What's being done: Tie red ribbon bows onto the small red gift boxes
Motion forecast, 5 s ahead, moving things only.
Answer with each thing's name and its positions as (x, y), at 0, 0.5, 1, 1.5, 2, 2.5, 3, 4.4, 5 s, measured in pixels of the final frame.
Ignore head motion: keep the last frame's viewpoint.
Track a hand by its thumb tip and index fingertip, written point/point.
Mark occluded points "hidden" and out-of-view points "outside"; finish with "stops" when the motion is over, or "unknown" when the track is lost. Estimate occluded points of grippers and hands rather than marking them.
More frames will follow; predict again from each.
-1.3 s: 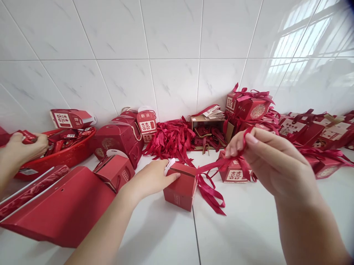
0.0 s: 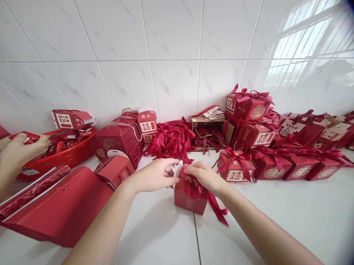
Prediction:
red satin ribbon: (194, 187) (198, 191) (197, 189) (193, 175) (193, 175) (193, 175) (194, 176) (197, 178) (199, 177)
left hand: (181, 180)/(183, 165) (186, 184)/(186, 174) (181, 171)/(178, 179) (152, 179)/(153, 175) (185, 175)/(180, 172) (185, 184)/(175, 180) (172, 187)/(172, 181) (164, 150)/(163, 142) (162, 129)/(162, 132)
right hand: (186, 172)/(190, 181) (186, 175)/(192, 184) (183, 174)/(189, 183) (193, 157)/(191, 162) (203, 181)/(211, 178) (201, 179)/(216, 177) (209, 172)/(222, 178) (225, 136)/(221, 127) (222, 135)/(221, 137)

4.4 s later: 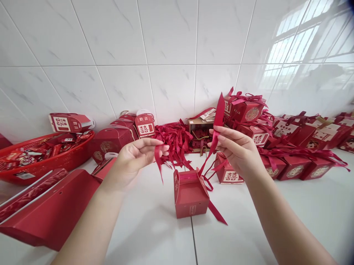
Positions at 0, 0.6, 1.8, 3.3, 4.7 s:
red satin ribbon: (191, 177) (192, 176) (198, 182) (194, 160) (197, 176)
left hand: (160, 152)/(160, 144) (158, 131)/(158, 134) (161, 132)/(164, 133) (184, 159)/(189, 133) (177, 166)/(169, 152)
right hand: (219, 138)/(216, 129) (216, 137)/(215, 139) (231, 131)/(231, 137) (210, 161)/(202, 154) (221, 159)/(214, 162)

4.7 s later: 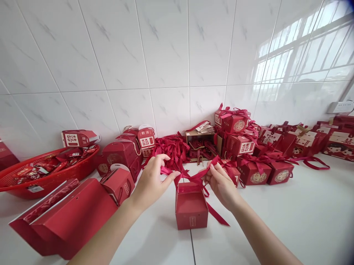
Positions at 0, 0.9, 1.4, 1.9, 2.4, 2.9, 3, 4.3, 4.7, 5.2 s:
small red gift box: (191, 207) (192, 202) (187, 206) (184, 204) (182, 208) (174, 216) (174, 217) (178, 207) stops
red satin ribbon: (190, 177) (191, 187) (187, 169) (183, 160) (185, 186) (187, 194) (186, 195) (181, 198) stops
left hand: (176, 171)/(169, 160) (150, 190)/(148, 193) (183, 144)/(179, 132) (181, 130)/(172, 111) (163, 164)/(159, 161) (179, 202)/(179, 192) (181, 205)/(181, 195) (163, 192)/(164, 193) (166, 195)/(158, 210) (163, 196)/(161, 195)
right hand: (210, 164)/(206, 167) (242, 181)/(243, 182) (191, 135)/(191, 138) (190, 132)/(191, 138) (220, 140)/(221, 146) (214, 156)/(215, 161) (214, 158)/(215, 162) (216, 168)/(217, 173) (216, 169)/(219, 175) (216, 170)/(217, 165)

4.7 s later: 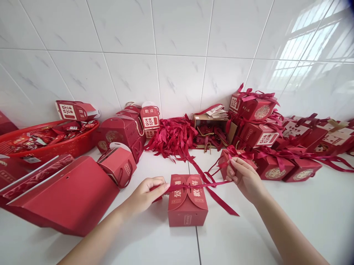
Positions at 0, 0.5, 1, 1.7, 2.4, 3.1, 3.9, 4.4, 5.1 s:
small red gift box: (188, 202) (188, 202) (201, 203) (219, 212) (218, 212) (213, 210) (220, 214) (220, 214) (210, 212)
red satin ribbon: (187, 187) (190, 188) (198, 189) (213, 190) (209, 179) (204, 182) (197, 188) (207, 178) (199, 185)
left hand: (170, 183)/(160, 198) (167, 184)/(164, 182) (193, 193)/(195, 191) (201, 195)/(201, 195) (196, 172)/(198, 170) (190, 185)/(182, 182) (204, 185)/(199, 196) (209, 174)/(209, 166) (193, 190)/(193, 193)
right hand: (231, 160)/(233, 166) (232, 161)/(234, 155) (209, 185)/(219, 195) (232, 182)/(236, 200) (215, 187)/(208, 190) (205, 182)/(200, 186) (204, 185)/(199, 184) (206, 183)/(216, 198) (207, 184)/(201, 182)

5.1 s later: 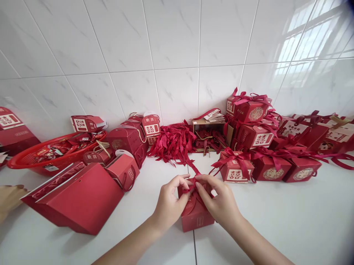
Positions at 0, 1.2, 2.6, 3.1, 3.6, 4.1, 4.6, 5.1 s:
small red gift box: (196, 208) (189, 210) (190, 213) (190, 217) stops
red satin ribbon: (192, 186) (188, 193) (186, 203) (191, 207) (191, 202) (192, 194) (189, 200) (188, 202)
left hand: (187, 191)/(186, 193) (186, 189)/(188, 191) (183, 189)/(183, 191) (185, 210)/(180, 203) (186, 196)/(176, 200) (190, 189)/(176, 196) (192, 197)/(170, 198) (192, 204)/(179, 202)
right hand: (198, 185)/(194, 183) (200, 186)/(194, 185) (202, 199)/(180, 209) (209, 198)/(184, 214) (200, 203)/(185, 217) (205, 191)/(195, 193) (203, 187)/(201, 196) (209, 187)/(203, 195)

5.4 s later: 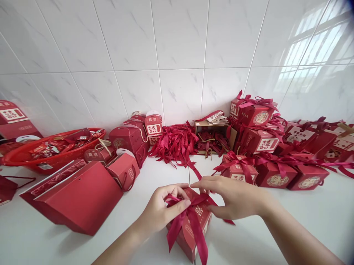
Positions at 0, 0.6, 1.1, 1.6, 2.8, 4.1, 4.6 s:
small red gift box: (190, 225) (190, 221) (189, 223) (187, 223) (188, 217) (189, 216) (191, 218)
left hand: (190, 202)/(179, 205) (187, 202)/(162, 202) (187, 198)/(181, 209) (184, 200)/(178, 203) (188, 199)/(189, 195) (173, 217)/(164, 235) (176, 227)/(165, 247)
right hand: (212, 208)/(191, 192) (206, 190)/(202, 199) (206, 186)/(192, 183) (188, 206)/(189, 210) (209, 210)/(230, 221) (191, 201)/(189, 204) (192, 202)/(191, 206)

